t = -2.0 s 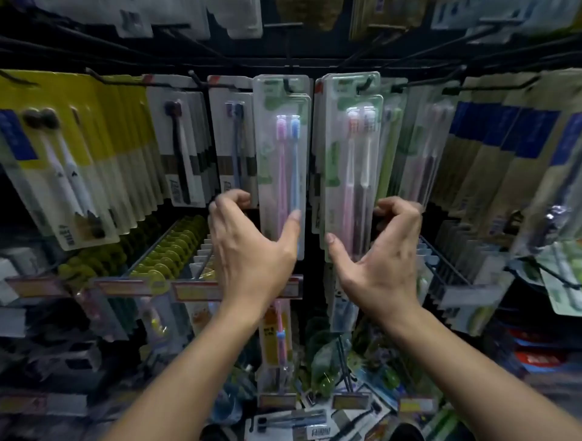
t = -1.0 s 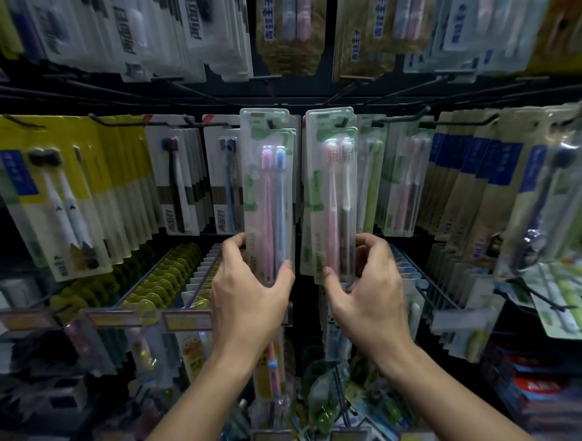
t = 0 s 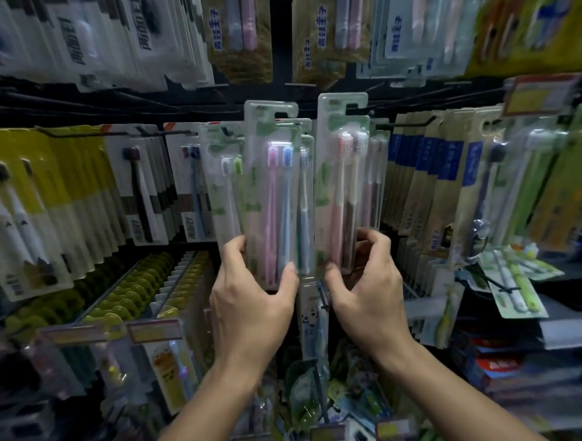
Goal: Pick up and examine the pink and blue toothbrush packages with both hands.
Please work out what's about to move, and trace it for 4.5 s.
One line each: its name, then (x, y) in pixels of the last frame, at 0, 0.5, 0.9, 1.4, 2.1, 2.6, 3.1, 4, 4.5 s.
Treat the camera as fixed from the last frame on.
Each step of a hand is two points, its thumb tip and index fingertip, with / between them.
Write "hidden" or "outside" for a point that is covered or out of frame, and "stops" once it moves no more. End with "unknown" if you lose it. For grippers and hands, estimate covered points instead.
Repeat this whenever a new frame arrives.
pink and blue toothbrush pack: (273, 195) (324, 198) (346, 195) (354, 196) (359, 198) (353, 190) (352, 185) (339, 179) (336, 175)
pink and brown toothbrush pack: (341, 184) (374, 188) (390, 192) (405, 197) (405, 194) (388, 192) (393, 186) (374, 180) (371, 178)
left hand: (293, 261)/(248, 237) (335, 262)/(291, 233) (357, 259)/(311, 227) (367, 261)/(317, 226) (374, 255)/(319, 211) (368, 235)/(337, 193) (371, 233)/(339, 195) (354, 219)/(331, 180) (347, 225)/(332, 183)
right hand: (328, 263)/(355, 233) (360, 259)/(389, 230) (381, 258)/(407, 230) (395, 260)/(420, 232) (393, 258)/(423, 229) (387, 247)/(414, 217) (387, 239)/(410, 213) (371, 225)/(392, 204) (364, 227)/(389, 204)

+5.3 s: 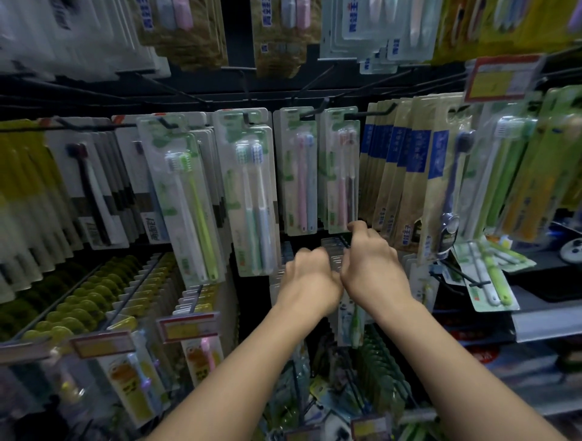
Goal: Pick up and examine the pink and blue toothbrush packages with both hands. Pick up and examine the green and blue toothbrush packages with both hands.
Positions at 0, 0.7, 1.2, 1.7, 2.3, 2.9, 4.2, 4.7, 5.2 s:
white and green toothbrush pack: (184, 200) (184, 200) (184, 200) (184, 200) (183, 195) (177, 200) (174, 186) (216, 179) (264, 180)
teal and blue toothbrush pack: (248, 193) (248, 193) (248, 193) (248, 193) (255, 187) (254, 192) (259, 178) (291, 177) (334, 181)
left hand: (331, 267)/(323, 259) (297, 280)/(301, 276) (243, 271)/(245, 271) (202, 262)/(158, 247) (218, 261)/(168, 244) (208, 265)/(163, 248) (207, 265)/(157, 243) (239, 263)/(188, 237) (289, 260)/(239, 231)
right hand: (344, 255)/(351, 229) (325, 259)/(330, 243) (283, 253)/(293, 235) (242, 260)/(283, 228) (252, 254)/(283, 227) (255, 257)/(283, 227) (252, 254)/(282, 222) (281, 251)/(311, 222) (320, 248)/(349, 220)

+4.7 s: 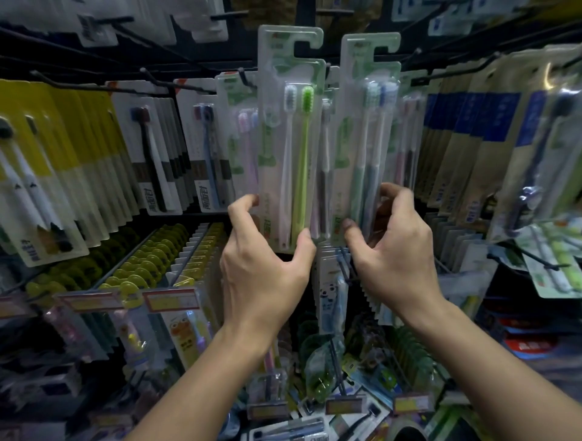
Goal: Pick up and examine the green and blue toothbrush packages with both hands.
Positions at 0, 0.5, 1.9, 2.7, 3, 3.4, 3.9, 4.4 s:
white and green toothbrush pack: (290, 139) (339, 142) (388, 148) (379, 151) (375, 149) (369, 145) (363, 138) (363, 140)
teal and blue toothbrush pack: (366, 140) (409, 146) (460, 147) (443, 154) (429, 150) (415, 143) (408, 138) (407, 140)
left hand: (308, 227)/(257, 199) (360, 226)/(309, 195) (406, 220)/(352, 185) (398, 209)/(370, 168) (398, 199)/(367, 161) (392, 191)/(364, 160) (389, 198)/(358, 165) (388, 211)/(363, 185)
right hand: (346, 219)/(377, 191) (385, 218)/(417, 190) (434, 215)/(470, 188) (436, 207)/(463, 179) (424, 196)/(452, 170) (411, 190)/(436, 165) (409, 196)/(435, 169) (412, 206)/(435, 181)

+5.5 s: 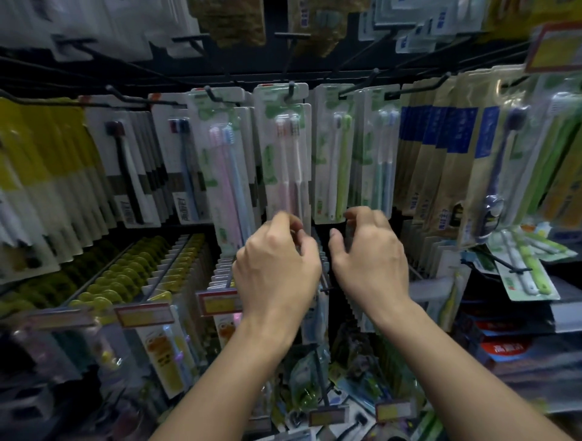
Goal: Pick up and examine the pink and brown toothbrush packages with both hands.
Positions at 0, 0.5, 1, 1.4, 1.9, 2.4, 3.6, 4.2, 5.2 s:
pink and blue toothbrush pack: (225, 170) (225, 170) (225, 170) (224, 165) (224, 166) (219, 166) (214, 161) (252, 148) (338, 160)
pink and brown toothbrush pack: (284, 162) (284, 162) (284, 162) (288, 164) (289, 166) (290, 167) (300, 149) (333, 138) (404, 149)
left hand: (301, 228)/(301, 228) (244, 222)/(229, 223) (255, 221)/(207, 209) (256, 222)/(211, 209) (256, 225)/(213, 211) (250, 225)/(207, 214) (254, 232)/(204, 212) (289, 225)/(237, 205) (353, 226)/(306, 195)
right hand: (334, 228)/(350, 213) (291, 227)/(323, 200) (281, 229)/(321, 196) (284, 231)/(318, 200) (290, 233)/(319, 202) (289, 234)/(317, 203) (292, 227)/(320, 196) (318, 221)/(346, 193) (383, 226)/(412, 198)

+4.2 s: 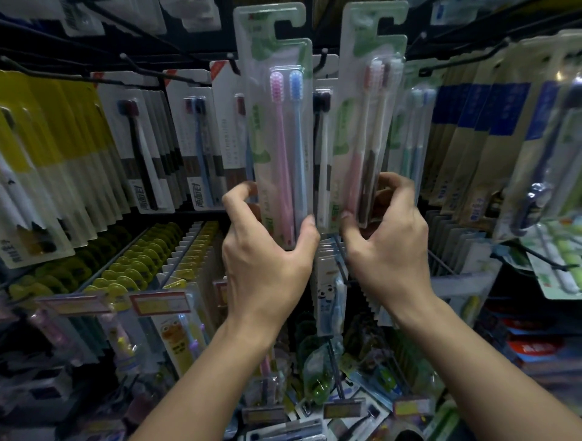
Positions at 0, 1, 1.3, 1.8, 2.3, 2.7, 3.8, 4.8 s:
pink and blue toothbrush pack: (276, 126) (370, 141) (382, 133) (390, 139) (385, 146) (382, 144) (366, 140) (366, 135)
pink and brown toothbrush pack: (366, 116) (443, 130) (460, 127) (453, 143) (449, 147) (437, 146) (414, 141) (417, 136)
left hand: (314, 212)/(259, 190) (384, 214)/(332, 180) (396, 212)/(342, 175) (400, 212)/(348, 175) (399, 214)/(360, 162) (399, 208)/(362, 160) (382, 201)/(356, 150) (378, 228)/(364, 209)
right hand: (343, 209)/(375, 178) (413, 216)/(448, 185) (425, 212)/(465, 185) (426, 214)/(464, 188) (425, 216)/(463, 186) (424, 208)/(458, 176) (406, 199)/(436, 167) (398, 221)/(414, 195)

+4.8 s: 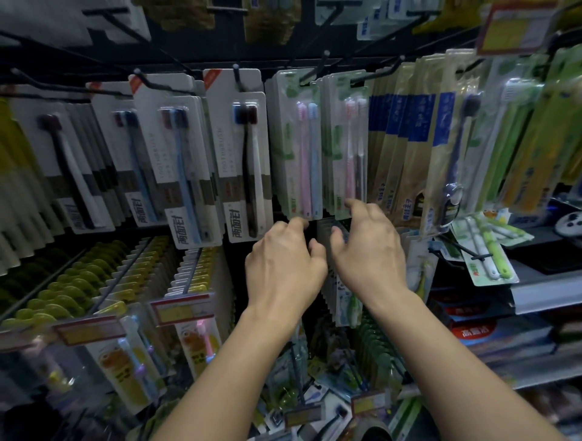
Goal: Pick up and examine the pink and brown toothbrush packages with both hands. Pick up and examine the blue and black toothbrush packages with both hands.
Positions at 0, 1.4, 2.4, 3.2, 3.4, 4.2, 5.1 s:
blue toothbrush pack with white card: (177, 161) (177, 161) (177, 161) (172, 165) (174, 167) (168, 163) (161, 160)
left hand: (315, 233)/(304, 216) (212, 240)/(210, 234) (208, 223)/(151, 201) (198, 228)/(140, 202) (202, 227)/(141, 202) (203, 234)/(141, 209) (200, 235)/(134, 208)
right hand: (337, 225)/(351, 199) (287, 236)/(300, 203) (244, 227)/(280, 197) (258, 227)/(290, 197) (258, 228)/(287, 197) (253, 232)/(280, 199) (253, 231)/(280, 199)

